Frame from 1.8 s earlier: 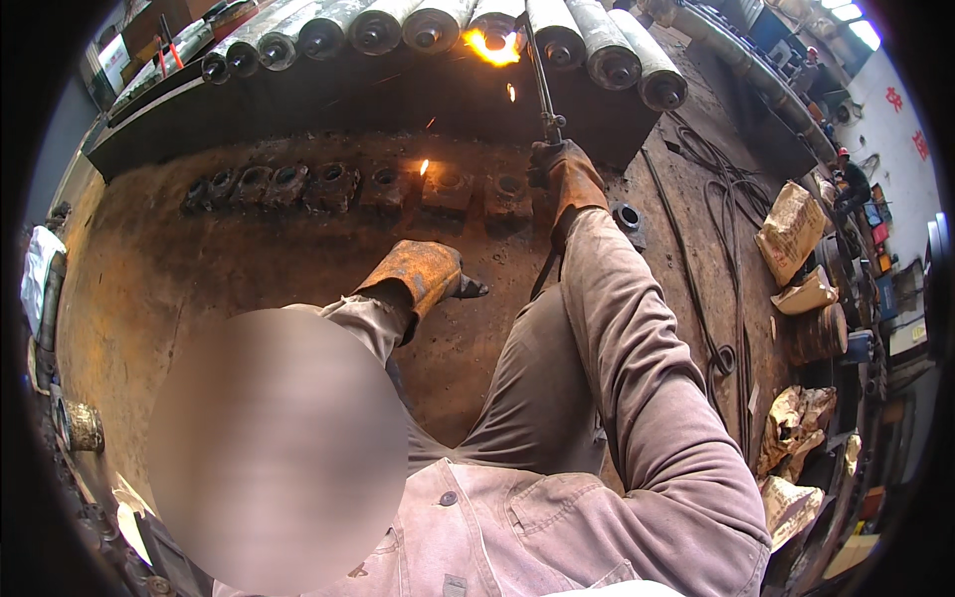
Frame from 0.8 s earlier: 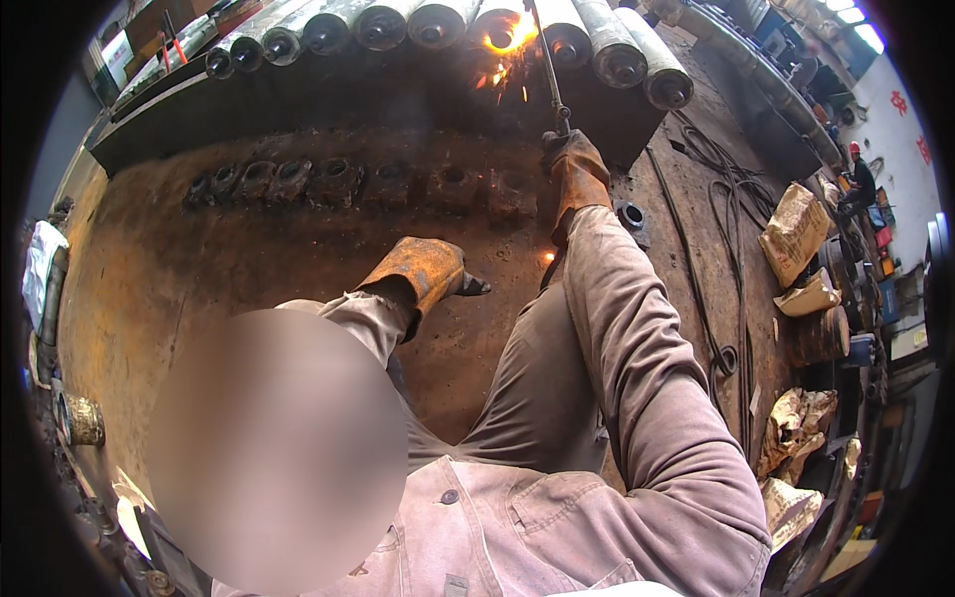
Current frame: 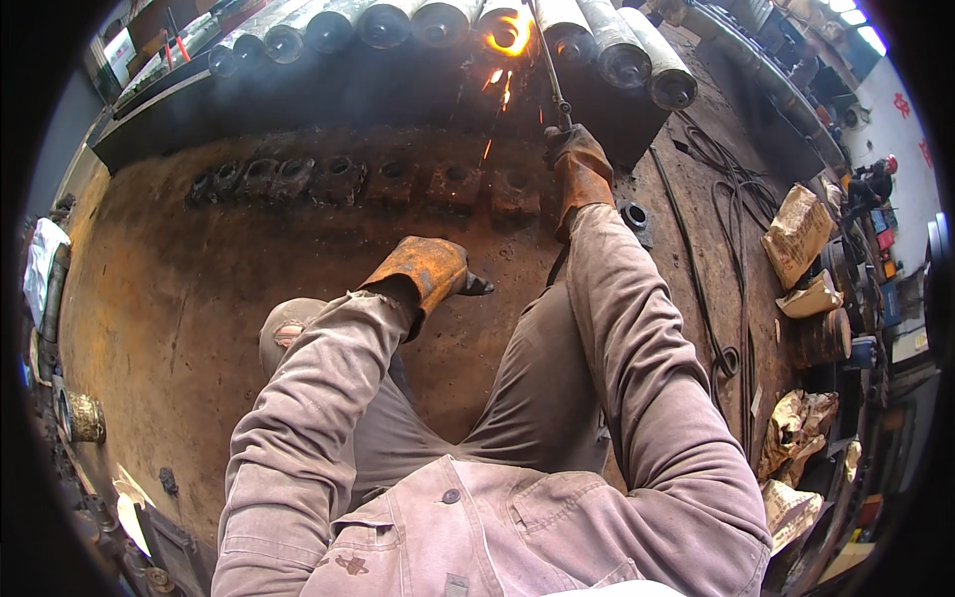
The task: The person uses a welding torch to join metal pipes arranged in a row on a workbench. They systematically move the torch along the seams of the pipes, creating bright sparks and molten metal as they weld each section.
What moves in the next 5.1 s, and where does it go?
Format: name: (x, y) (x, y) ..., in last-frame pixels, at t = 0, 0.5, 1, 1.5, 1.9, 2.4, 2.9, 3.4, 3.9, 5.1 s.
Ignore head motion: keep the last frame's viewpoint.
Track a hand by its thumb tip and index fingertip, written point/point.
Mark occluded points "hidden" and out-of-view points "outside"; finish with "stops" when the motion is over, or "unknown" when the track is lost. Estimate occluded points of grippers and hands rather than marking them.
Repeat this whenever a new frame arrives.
gas torch with long metal neck: (561, 101) (555, 99) (544, 99) (532, 98) (522, 106) (531, 103) (531, 99) (548, 97) (542, 97) (557, 99)
left hand: (457, 279)/(448, 273) (477, 283)/(449, 273) (488, 288)/(448, 273) (465, 283)/(447, 274) (445, 283)/(445, 275) (464, 287)/(450, 277) (469, 289)/(448, 273) (436, 289)/(446, 277) (438, 291)/(446, 274) (458, 278)/(449, 270)

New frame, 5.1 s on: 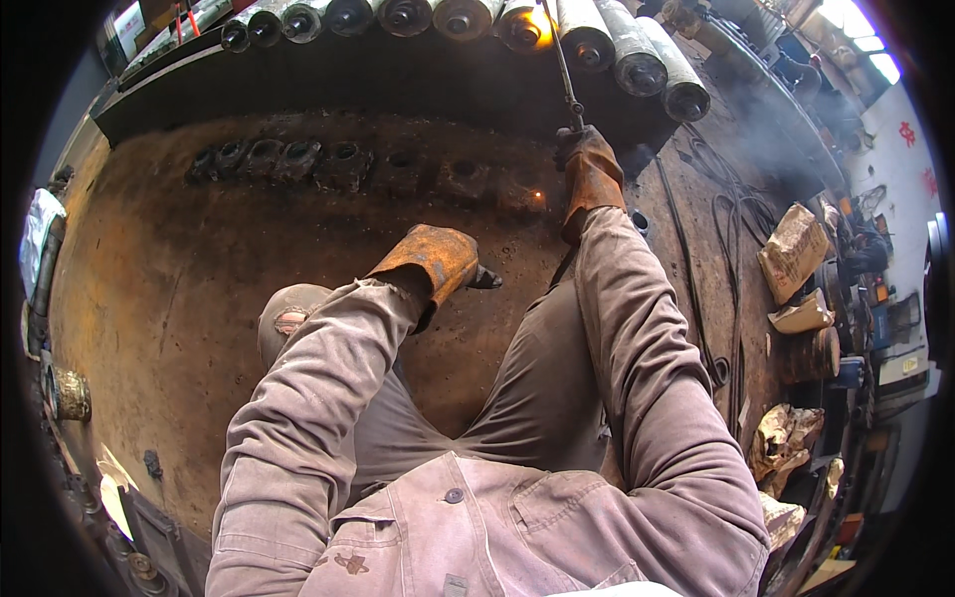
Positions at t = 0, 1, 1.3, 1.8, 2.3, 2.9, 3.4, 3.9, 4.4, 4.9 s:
gas torch with long metal neck: (571, 101) (562, 98) (559, 102) (549, 107) (545, 108) (551, 103) (551, 102) (551, 105) (560, 110) (574, 118)

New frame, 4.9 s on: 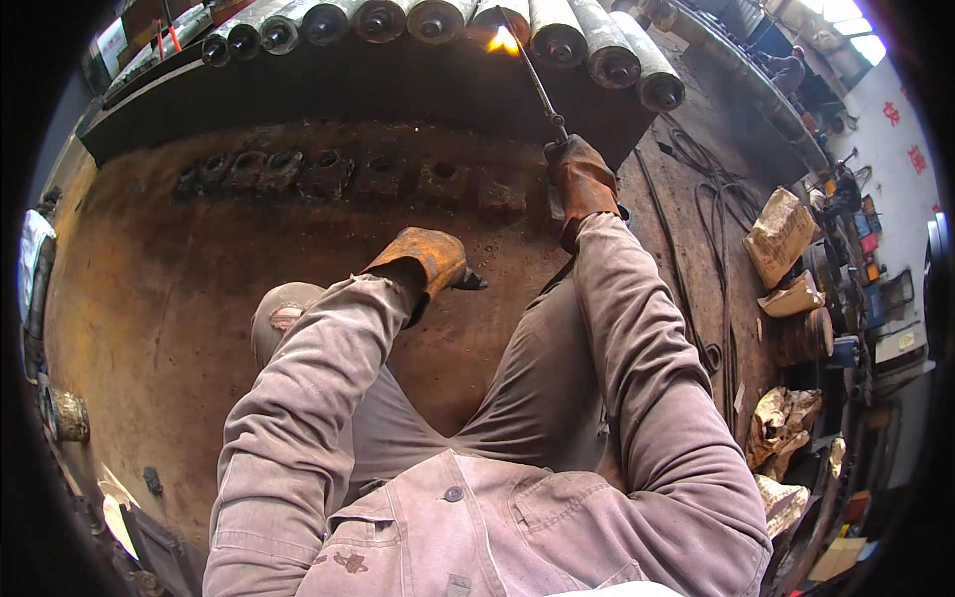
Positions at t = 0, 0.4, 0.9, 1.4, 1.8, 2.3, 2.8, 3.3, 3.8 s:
gas torch with long metal neck: (552, 115) (547, 117) (528, 109) (529, 104) (552, 110) (550, 107) (547, 106) (575, 113) (585, 127)
left hand: (445, 280)/(443, 265) (463, 285)/(438, 267) (423, 290)/(434, 275) (434, 284)/(431, 279) (418, 292)/(429, 283) (431, 285)/(430, 283) (402, 302)/(438, 282) (421, 292)/(432, 282) (460, 290)/(448, 279)
right hand: (553, 142)/(564, 152) (563, 146)/(569, 146) (555, 140)/(559, 138) (546, 133)/(549, 134) (539, 138)/(548, 149) (536, 136)/(545, 148) (534, 137)/(543, 147) (558, 141)/(564, 154) (573, 155)/(573, 161)

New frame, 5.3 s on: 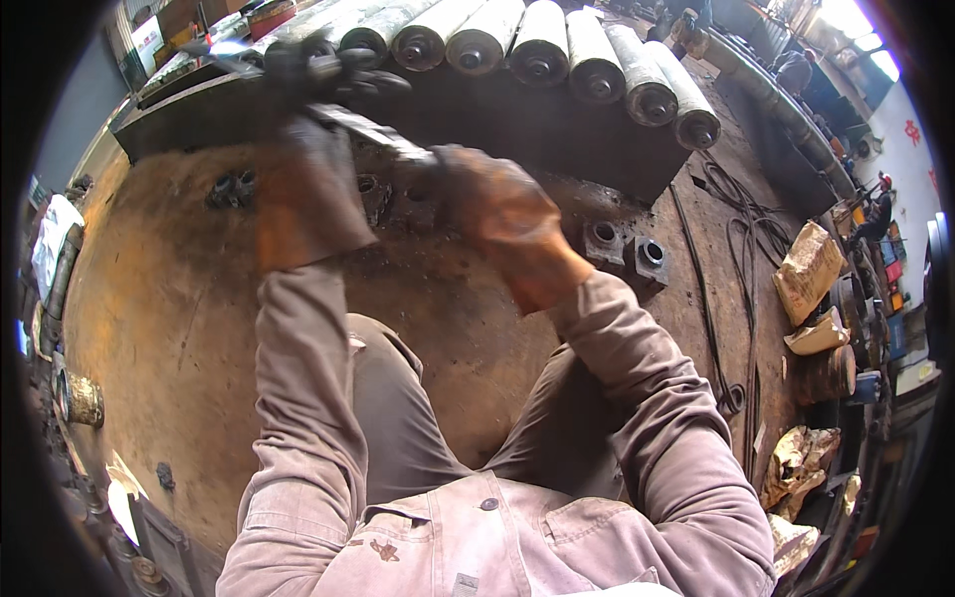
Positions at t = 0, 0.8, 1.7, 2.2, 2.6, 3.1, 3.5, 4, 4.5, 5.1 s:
gas torch with long metal neck: (391, 142) (501, 117) hidden hidden hidden hidden hidden hidden hidden hidden
left hand: (277, 96)/(308, 80) (437, 219)/(410, 181) (463, 278)/(454, 259) (460, 280)/(447, 257) (457, 278)/(442, 257) (462, 277)/(445, 255) (467, 280)/(450, 256) (465, 277)/(449, 254) stops
right hand: (436, 187)/(438, 171) (514, 148)/(527, 158) unknown

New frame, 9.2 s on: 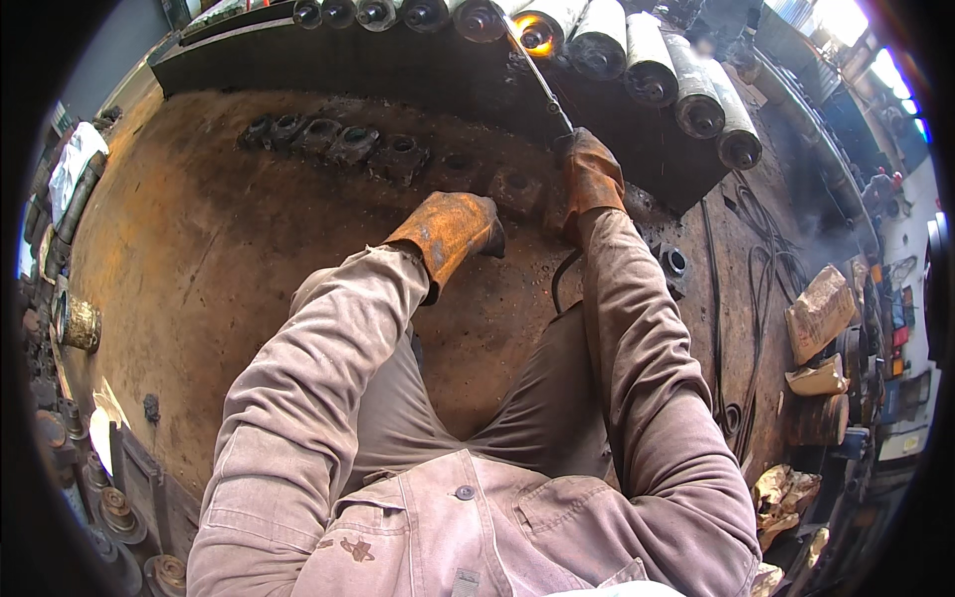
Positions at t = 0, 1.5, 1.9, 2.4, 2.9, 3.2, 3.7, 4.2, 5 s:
gas torch with long metal neck: (552, 101) (570, 99) (578, 100) (576, 98) (582, 102) (583, 105) (586, 105) (578, 101) (563, 94)

